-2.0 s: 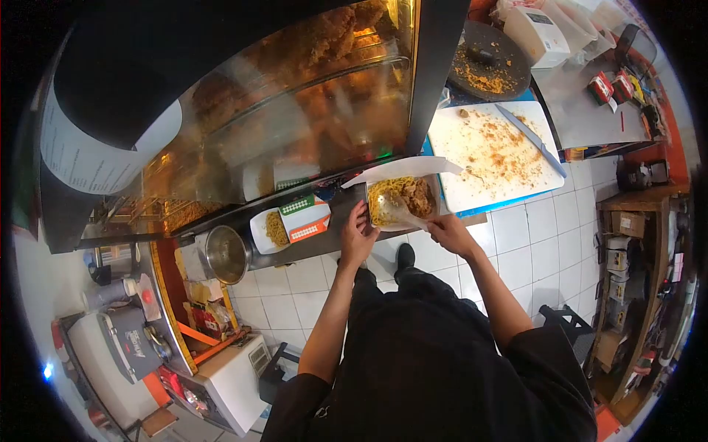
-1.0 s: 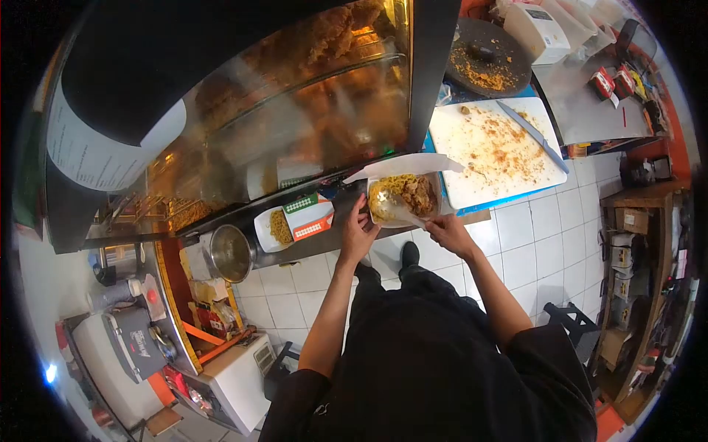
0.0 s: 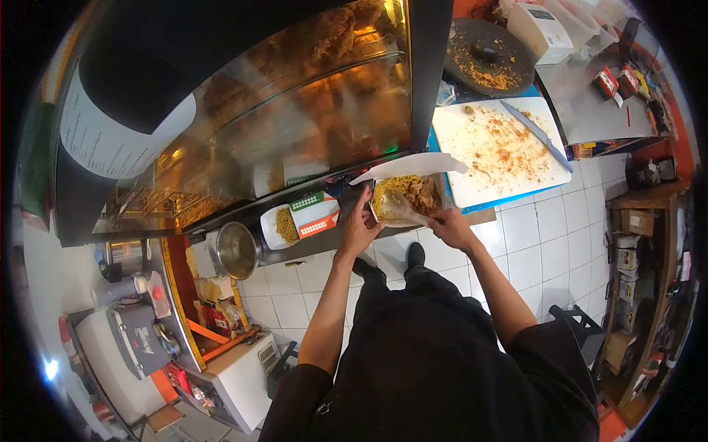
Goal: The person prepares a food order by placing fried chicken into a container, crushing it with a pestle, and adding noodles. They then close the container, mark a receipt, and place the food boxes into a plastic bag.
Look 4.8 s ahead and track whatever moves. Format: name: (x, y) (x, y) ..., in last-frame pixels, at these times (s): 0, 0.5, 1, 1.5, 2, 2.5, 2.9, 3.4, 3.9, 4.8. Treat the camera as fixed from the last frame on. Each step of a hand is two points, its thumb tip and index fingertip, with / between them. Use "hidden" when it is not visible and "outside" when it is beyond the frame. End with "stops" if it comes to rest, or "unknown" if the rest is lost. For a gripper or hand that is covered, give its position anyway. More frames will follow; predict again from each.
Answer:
metal serving spoon: (406, 211) (414, 207) (426, 202) (434, 200) (437, 203) (397, 201) (287, 217) (281, 238) (268, 236) (290, 226)
scoop of yellow noodles: hidden (396, 190) (409, 176) (420, 164) (419, 158) (376, 153) (284, 172) (288, 223) (284, 228) hidden
left hand: (387, 225)/(368, 191) (389, 225)/(362, 190) (383, 221)/(361, 196) (347, 277)/(332, 256) (330, 295)/(326, 280) (316, 300)/(313, 288) (314, 306)/(314, 298) (311, 318)/(306, 307) (298, 262)/(300, 256) (278, 262)/(268, 249)
right hand: (429, 221)/(436, 229) (441, 224)/(441, 236) (453, 222)/(453, 234) (462, 227)/(457, 236) (464, 238)/(459, 249) (431, 245)/(426, 252) (315, 249)/(318, 260) (299, 246)/(306, 245) (291, 253)/(287, 244) (313, 251)/(316, 245)

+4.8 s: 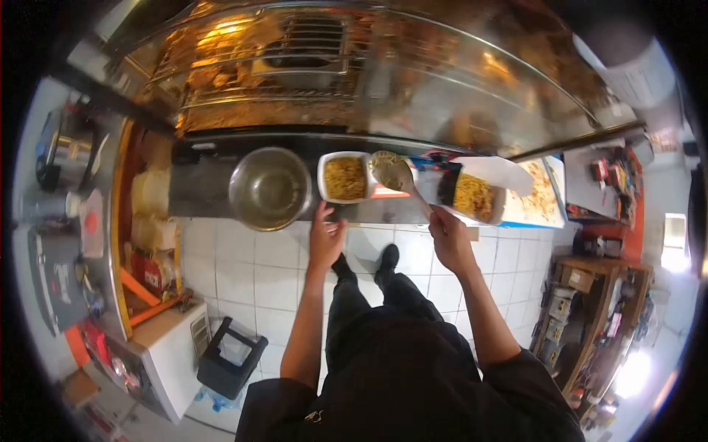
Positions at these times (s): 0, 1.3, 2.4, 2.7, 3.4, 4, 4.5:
metal serving spoon: (404, 181) (498, 202) (352, 185) (361, 188) (367, 189) (383, 179) (362, 190)
left hand: (346, 219)/(327, 200) (463, 213)/(449, 202) (329, 194)/(324, 185) (328, 194)/(323, 179) (336, 193)/(329, 178) (334, 192)/(327, 177) (331, 190)/(324, 175)
right hand: (434, 218)/(430, 212) (514, 230)/(510, 212) (376, 195)/(381, 197) (396, 201)/(399, 209) (401, 206)/(399, 215) (413, 198)/(414, 200) (392, 203)/(387, 203)

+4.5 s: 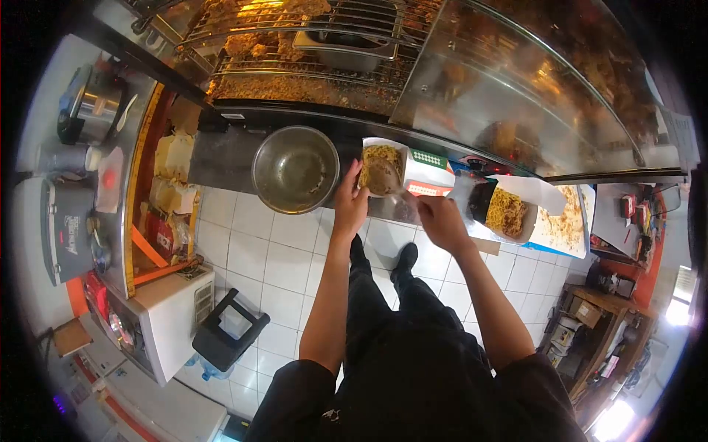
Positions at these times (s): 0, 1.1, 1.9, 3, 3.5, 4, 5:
metal serving spoon: (394, 186) (414, 194) (398, 192) (418, 184) (424, 185) (438, 183) (578, 243)
small scoop of yellow noodles: hidden hidden hidden (398, 158) (404, 156) (419, 146) (558, 187)
left hand: (361, 181)/(355, 164) (358, 185)/(352, 168) (361, 175)/(351, 163) (351, 187)/(350, 177) (357, 200)/(350, 178) (361, 214)/(353, 192) (336, 268)/(330, 251)
right hand: (423, 205)/(418, 204) (445, 218)/(445, 229) (431, 204)/(426, 208) (445, 214)/(441, 223) (453, 216)/(449, 225) (472, 213)/(463, 219) (579, 264)/(570, 267)

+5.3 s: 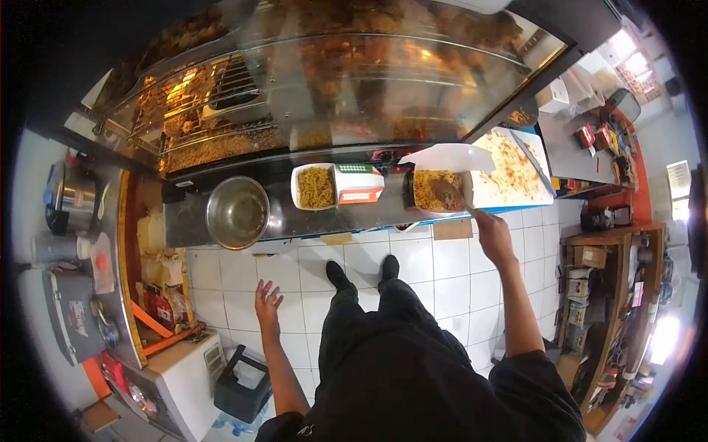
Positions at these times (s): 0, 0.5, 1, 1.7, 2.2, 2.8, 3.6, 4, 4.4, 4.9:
metal serving spoon: (456, 199) (389, 187) (230, 227) (168, 387) (167, 430) (152, 432) hidden hidden hidden hidden
steel mixing bowl: (238, 212) (238, 212) (244, 212) (167, 399) (169, 438) (154, 438) hidden hidden hidden hidden
sliding glass warmer door: (387, 83) (387, 83) (387, 83) (387, 83) (387, 83) (387, 83) (387, 83) (387, 83) (374, 80) (216, 122)
left hand: (268, 291)/(262, 280) (220, 263)/(219, 253) (246, 245)/(246, 246) (191, 412)/(192, 411) (183, 440)/(184, 441) (148, 409)/(151, 413) (163, 364)/(163, 359) (256, 256)/(243, 226) (331, 99)/(341, 66) (182, 132)/(148, 122)
right hand: (480, 218)/(475, 213) (429, 218)/(425, 218) (264, 223)/(268, 217) (243, 300)/(249, 296) (197, 359)/(195, 349) (191, 373)/(197, 366) (344, 364)/(351, 356) (433, 292)/(431, 274) (573, 12)/(559, 9) (473, 204)/(474, 205)

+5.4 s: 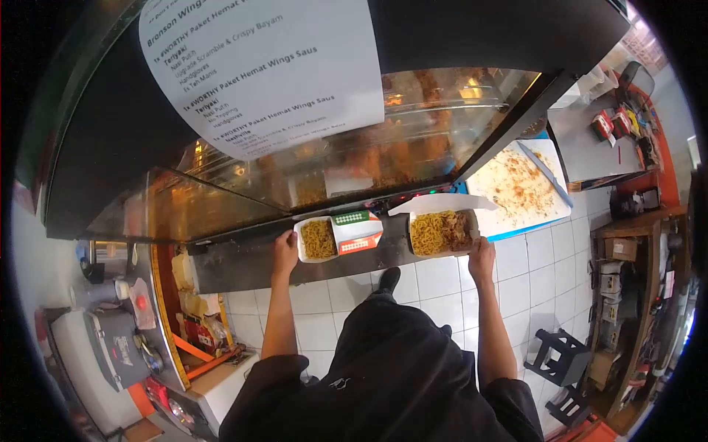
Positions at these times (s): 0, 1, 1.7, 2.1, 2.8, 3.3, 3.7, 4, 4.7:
large takeout box of chicken and noodles: (444, 230) (596, 228) (590, 133) stops
small white and orange noodle box: (335, 235) (513, 242) (623, 159) (630, 159) (626, 152) stops
left hand: (297, 232)/(295, 229) (480, 264)/(473, 260) (619, 152)/(612, 148) (627, 159)/(624, 159) (677, 142)/(671, 126) (635, 141)/(630, 142) (634, 144)/(630, 143) (637, 149)/(632, 150) (632, 148)/(630, 151)
right hand: (477, 239)/(476, 245) (613, 239)/(608, 245) (622, 168)/(618, 163) (641, 166)/(637, 164) (635, 138)/(633, 145) (639, 146)/(637, 149) (640, 158)/(638, 149) (645, 154)/(640, 155) (639, 158)/(636, 158)

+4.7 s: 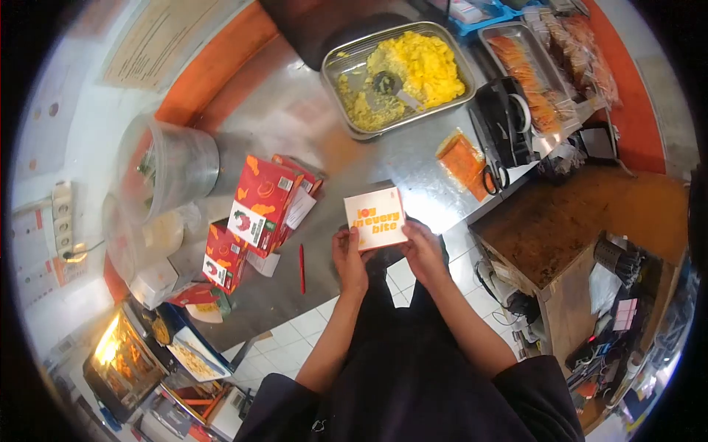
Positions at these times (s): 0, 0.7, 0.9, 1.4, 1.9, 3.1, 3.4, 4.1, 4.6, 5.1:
small white and orange noodle box: (375, 218) (389, 215) (387, 212) (391, 229) (282, 297) (510, 307) (585, 354) (594, 350) stops
red printed food box: (263, 203) (263, 203) (263, 203) (263, 203) (263, 203) (525, 278) (580, 347) (586, 346) stops
clear plastic bag: hidden hidden hidden hidden hidden (605, 281) (605, 281) (605, 283) (620, 308) (603, 386)
left hand: (351, 230)/(353, 232) (383, 243)/(376, 207) (383, 240)/(371, 205) (403, 243)/(379, 212) (302, 324)/(288, 273) (473, 301)/(470, 278) (586, 350)/(586, 336) (608, 287)/(612, 282) (626, 310)/(624, 306) (622, 403)/(616, 393)
right hand: (407, 227)/(403, 222) (531, 151)/(532, 151) (541, 152)/(537, 153) (530, 183)/(533, 184) (305, 313)/(336, 294) (532, 324)/(544, 271) (577, 365)/(577, 352) (572, 373)/(568, 363) (568, 373)/(566, 369) (580, 401)/(593, 383)

